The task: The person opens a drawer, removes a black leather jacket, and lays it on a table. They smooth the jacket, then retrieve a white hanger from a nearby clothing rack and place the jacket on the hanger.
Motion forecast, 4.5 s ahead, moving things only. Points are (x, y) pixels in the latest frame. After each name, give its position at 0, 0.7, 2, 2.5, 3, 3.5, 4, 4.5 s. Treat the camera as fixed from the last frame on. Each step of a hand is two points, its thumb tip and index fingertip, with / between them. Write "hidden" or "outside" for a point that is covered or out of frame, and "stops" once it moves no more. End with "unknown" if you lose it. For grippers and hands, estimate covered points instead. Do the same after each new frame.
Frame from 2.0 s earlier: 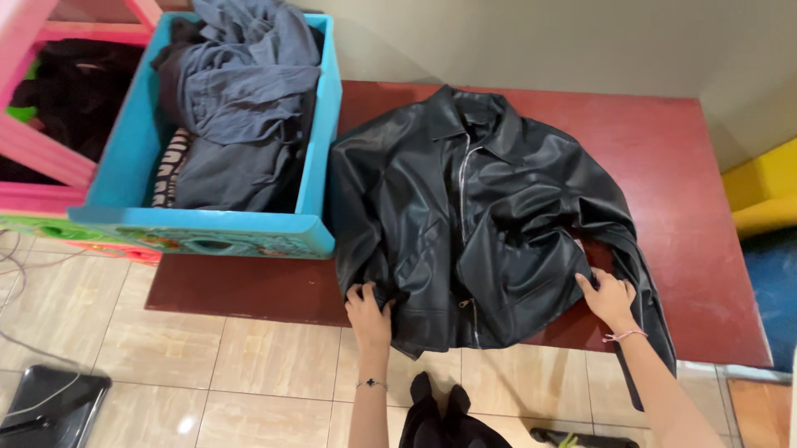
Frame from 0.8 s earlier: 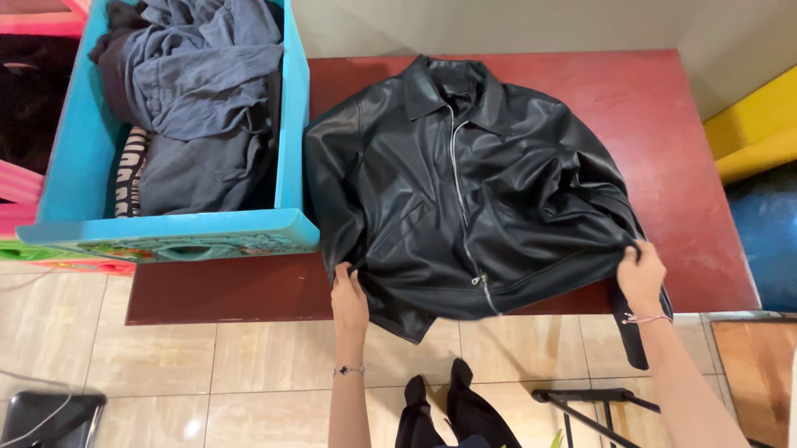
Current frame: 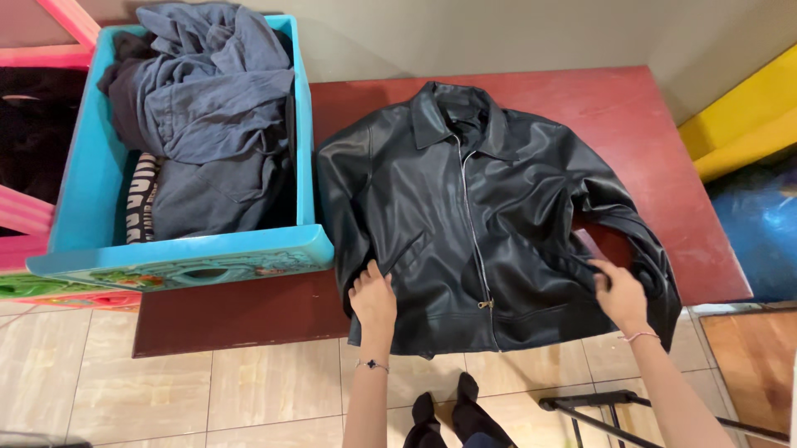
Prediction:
black leather jacket: (476, 229) (481, 228) (478, 229) (469, 223) (472, 229) (475, 230) (458, 235) (457, 243)
left hand: (389, 276)/(370, 263) (459, 233)/(450, 229) (479, 216)/(469, 195) (526, 233)/(509, 206) (532, 244)/(524, 219) (533, 249)/(526, 224) (526, 253)/(520, 226) (544, 252)/(554, 223)
right hand: (600, 277)/(598, 260) (607, 191)/(600, 210) (585, 223)/(582, 198) (552, 238)/(562, 211) (537, 246)/(539, 220) (571, 252)/(576, 226) (640, 287)/(677, 265) (649, 282)/(660, 275)

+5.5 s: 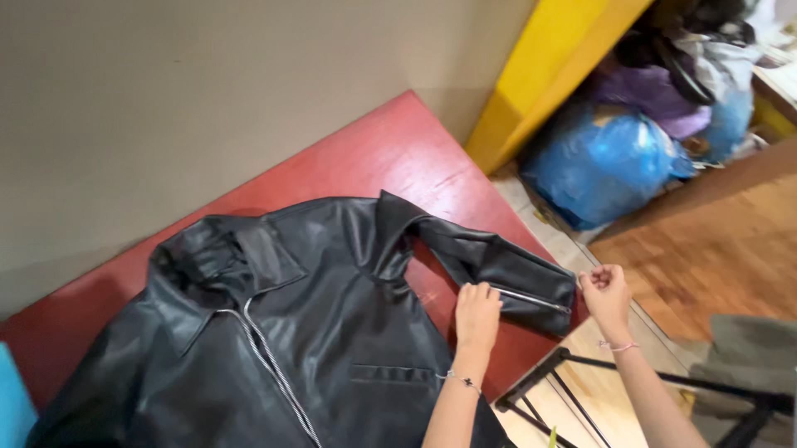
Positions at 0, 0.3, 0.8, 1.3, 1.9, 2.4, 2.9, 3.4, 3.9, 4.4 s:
black leather jacket: (299, 373) (294, 368) (286, 361) (285, 360) (283, 365) (286, 362) (281, 365) (277, 367) (279, 362) (285, 358)
left hand: (502, 301)/(495, 293) (506, 319)/(518, 290) (503, 331)/(532, 304) (500, 333)/(532, 305) (503, 335)/(527, 300) (528, 341)/(530, 303) (532, 334)/(526, 304) (520, 324)/(534, 302) (525, 318)/(528, 317) (553, 330)/(557, 321)
right hand: (584, 273)/(596, 272) (558, 313)/(565, 317) (540, 315)/(555, 320) (538, 312)/(549, 314) (535, 312)/(546, 316) (551, 313)/(555, 316) (550, 316)/(555, 320) (546, 318)/(554, 319) (549, 321)/(553, 319) (550, 307)/(552, 306)

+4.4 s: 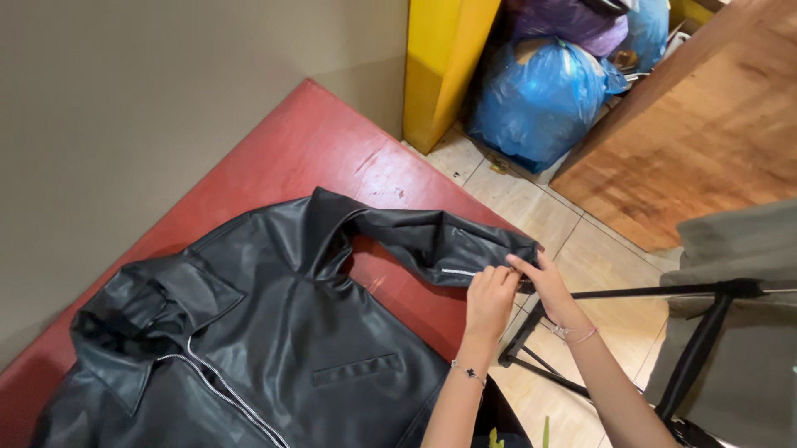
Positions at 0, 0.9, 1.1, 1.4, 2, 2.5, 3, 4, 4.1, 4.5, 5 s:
black leather jacket: (259, 380) (269, 380) (266, 378) (268, 377) (270, 379) (276, 391) (290, 402) (320, 359) (320, 357) stops
left hand: (516, 283)/(518, 274) (362, 273)/(359, 246) (356, 277)/(353, 248) (358, 277)/(359, 256) (387, 275)/(357, 246) (394, 289)/(335, 283) (422, 322)/(388, 305) (327, 386)/(309, 387) (327, 386)/(310, 387) (331, 385)/(316, 386) (326, 391)/(313, 391)
right hand: (514, 260)/(516, 259) (538, 238)/(536, 230) (562, 217)/(562, 208) (585, 233)/(584, 215) (570, 225)/(569, 214) (504, 226)/(512, 206) (392, 294)/(371, 276) (384, 231)/(393, 231) (386, 228)/(398, 224) stops

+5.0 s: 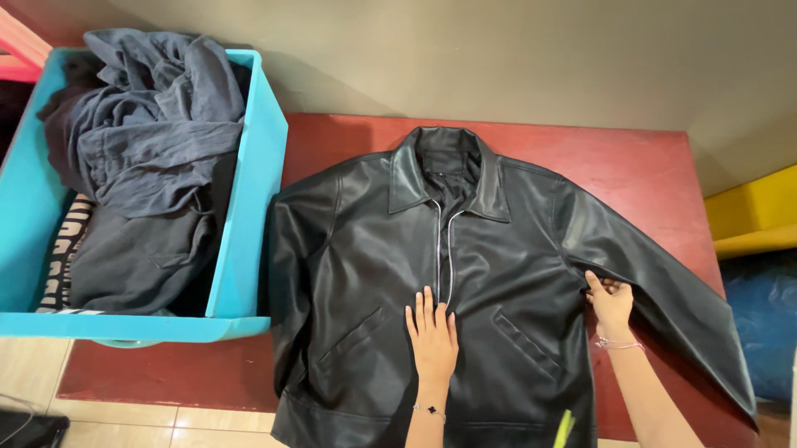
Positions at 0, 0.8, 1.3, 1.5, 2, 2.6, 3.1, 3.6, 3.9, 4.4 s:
black leather jacket: (442, 289) (452, 284) (442, 284) (443, 287) (449, 290) (452, 288) (484, 272) (483, 266) (478, 271) (481, 278)
left hand: (451, 314)/(442, 303) (417, 278)/(408, 263) (331, 226)/(309, 210) (344, 236)/(332, 219) (376, 241)/(345, 223) (390, 247)/(353, 221) (428, 240)/(381, 211) (419, 243)/(401, 218) (483, 295)/(468, 262) (480, 329)/(468, 295)
right hand: (589, 269)/(602, 276) (575, 251)/(585, 249) (590, 238)/(617, 209) (590, 231)/(614, 204) (596, 231)/(609, 220) (607, 218)/(616, 212) (641, 196)/(656, 191) (544, 253)/(565, 223) (520, 268)/(535, 238) (494, 299)/(513, 271)

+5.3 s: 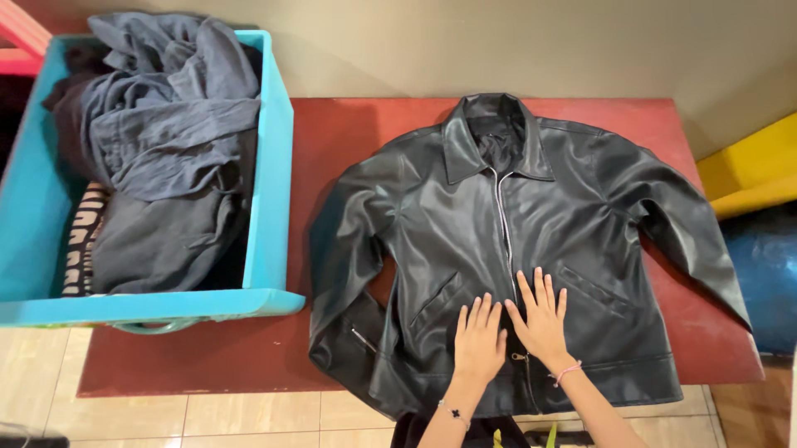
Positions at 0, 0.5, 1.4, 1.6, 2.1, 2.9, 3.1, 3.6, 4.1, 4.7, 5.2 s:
black leather jacket: (508, 255) (503, 260) (498, 260) (495, 261) (491, 262) (488, 266) (491, 268) (498, 254) (487, 267) (503, 260) (506, 259)
left hand: (504, 327)/(497, 301) (401, 309)/(378, 288) (388, 307)/(376, 299) (385, 305)/(384, 300) (338, 340)/(300, 335) (343, 318)/(340, 310) (355, 328)/(343, 314) (365, 342)/(369, 330) (249, 368)/(220, 358) (397, 317)/(388, 295) (412, 297)/(398, 299)
right hand: (508, 305)/(523, 273) (455, 310)/(460, 275) (432, 318)/(434, 289) (416, 294)/(424, 275) (394, 306)/(388, 299) (369, 269)/(357, 287) (395, 244)/(355, 252) (408, 243)/(395, 249) (398, 278)/(396, 286) (449, 284)/(460, 251) (449, 296)/(455, 264)

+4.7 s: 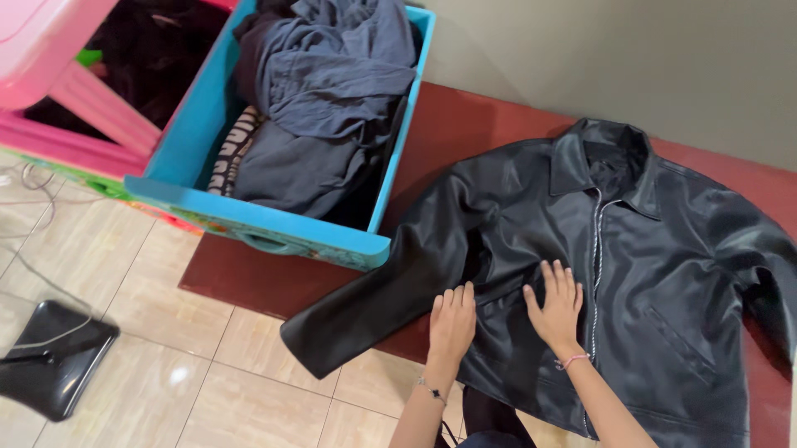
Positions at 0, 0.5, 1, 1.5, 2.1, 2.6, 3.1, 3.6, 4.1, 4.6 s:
black leather jacket: (593, 280) (595, 280) (594, 280) (590, 279) (593, 280) (589, 278) (582, 265) (586, 259) stops
left hand: (471, 303)/(468, 281) (491, 290)/(476, 288) (470, 285)/(470, 279) (461, 282)/(448, 273) (486, 273)/(468, 268) (477, 238)/(473, 255) (482, 231)/(469, 222) (444, 184)/(428, 172) (514, 231)/(499, 203) (549, 282)/(549, 251)
right hand: (526, 289)/(546, 262) (522, 301)/(536, 273) (526, 307)/(535, 279) (531, 310)/(544, 281) (543, 301)/(551, 283) (536, 270)/(545, 281) (536, 245)/(547, 217) (538, 246)/(549, 217) (534, 253)/(547, 226) (589, 275)/(614, 253)

